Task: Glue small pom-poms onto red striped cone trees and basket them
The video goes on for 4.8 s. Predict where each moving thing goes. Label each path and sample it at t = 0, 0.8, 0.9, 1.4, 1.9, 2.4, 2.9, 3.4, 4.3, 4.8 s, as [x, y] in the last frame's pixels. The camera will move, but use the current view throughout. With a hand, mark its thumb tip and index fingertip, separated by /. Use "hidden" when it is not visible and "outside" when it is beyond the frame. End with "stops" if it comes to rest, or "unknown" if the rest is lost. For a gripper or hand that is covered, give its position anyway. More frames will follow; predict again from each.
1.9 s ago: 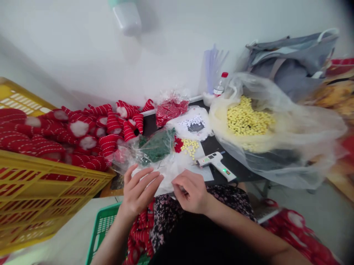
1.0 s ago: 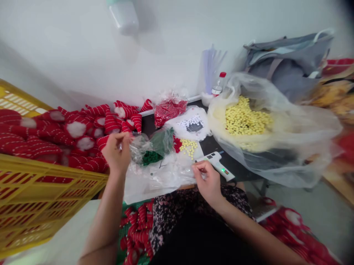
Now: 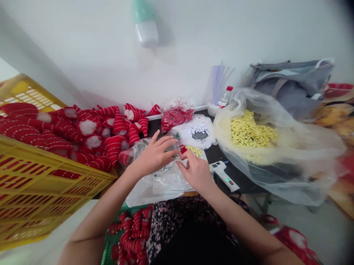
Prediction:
left hand: [174, 158]/[179, 154] [181, 160]/[182, 162] [182, 160]/[183, 161] [180, 160]/[183, 161] [177, 157]/[180, 158] [175, 152]/[177, 153] [176, 148]/[176, 154] [163, 133]/[163, 138] [161, 137]/[162, 126] [147, 140]/[146, 138]
right hand: [179, 160]/[181, 161] [189, 165]/[186, 171] [190, 164]/[187, 171] [188, 160]/[183, 160] [182, 155]/[179, 158] [182, 151]/[183, 150] [181, 156]/[182, 163] [183, 160]/[183, 167] [182, 160]/[176, 153] [174, 156]/[171, 156]

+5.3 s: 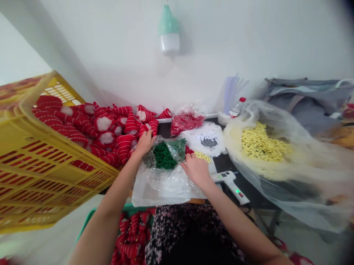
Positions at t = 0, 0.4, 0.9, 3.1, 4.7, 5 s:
left hand: [156, 136]/[153, 132] [149, 180]/[152, 174] [141, 180]/[144, 181] [136, 179]/[134, 177] unknown
right hand: [183, 162]/[187, 160] [186, 167]/[187, 168] [185, 165]/[181, 161] [193, 159]/[194, 149] [148, 148]/[154, 145] [148, 148]/[156, 147]

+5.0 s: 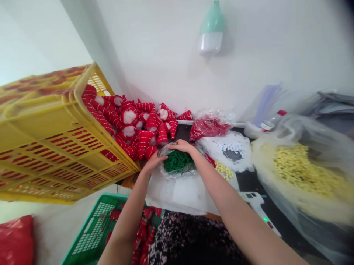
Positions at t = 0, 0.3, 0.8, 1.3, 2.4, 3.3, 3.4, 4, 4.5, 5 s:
clear plastic bag of green pom-poms: [178, 161] [177, 163] [176, 164] [174, 162] [170, 157] [170, 157] [170, 158] [168, 156] [162, 154] [162, 151]
right hand: [166, 147]/[174, 148] [165, 147]/[171, 148] [160, 148]/[163, 146] [184, 148]/[188, 143] [194, 147]/[189, 144] [208, 156]/[199, 156] [200, 155]/[196, 156] [190, 149]/[190, 153] [184, 142]/[182, 149] unknown

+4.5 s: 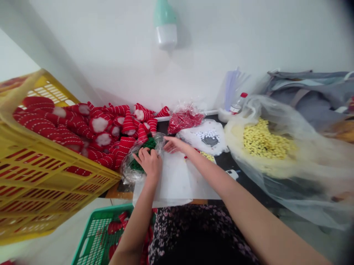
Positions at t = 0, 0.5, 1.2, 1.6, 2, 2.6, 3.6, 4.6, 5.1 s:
clear plastic bag of green pom-poms: [143, 157] [142, 154] [151, 148] [153, 148] [158, 147] [157, 146] [159, 143] stops
red striped fabric cone tree: [125, 148] [125, 148] [125, 148] [125, 148] [125, 148] [125, 148] [125, 148] [168, 171] [186, 166]
left hand: [156, 155]/[157, 156] [150, 153]/[152, 153] [167, 145]/[170, 146] [173, 149]/[175, 147] [150, 139]/[148, 138] [150, 148]/[143, 143] [147, 153]/[139, 146] [161, 166]/[159, 162] [185, 160]/[182, 155]

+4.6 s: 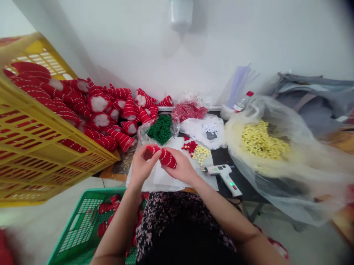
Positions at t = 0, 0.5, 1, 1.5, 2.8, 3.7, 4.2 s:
red striped fabric cone tree: [165, 157] [183, 154] [179, 157] [178, 154] [184, 152] stops
white hot glue gun: [224, 174] [224, 174] [224, 174] [227, 174] [207, 176] [205, 175] [199, 167]
left hand: [159, 150]/[157, 147] [182, 148]/[180, 144] [182, 148]/[177, 147] [178, 140]/[175, 142] [185, 140]/[183, 140] stops
right hand: [162, 167]/[162, 149] [188, 146]/[185, 144] [213, 161]/[213, 160] [226, 180]/[228, 180] [205, 180]/[205, 189] [207, 180]/[205, 182] [202, 172]/[201, 180]

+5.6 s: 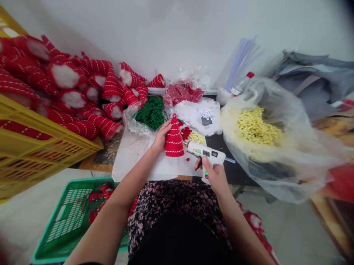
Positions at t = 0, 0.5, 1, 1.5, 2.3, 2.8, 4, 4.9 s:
white hot glue gun: [208, 155] [208, 155] [210, 160] [194, 165] [199, 167] [199, 158] [208, 152] [207, 150]
left hand: [173, 124]/[174, 122] [173, 124]/[174, 122] [177, 127]/[174, 125] [182, 130]/[178, 127] [180, 127]/[176, 126] [182, 129]/[179, 128] [176, 128]/[176, 125] [175, 126]/[177, 126]
right hand: [203, 157]/[197, 169] [203, 157]/[198, 171] [201, 164]/[200, 165] [189, 168]/[191, 171] [193, 170]/[195, 173] [191, 162]/[191, 162] [202, 154]/[197, 166] [199, 155]/[197, 158]

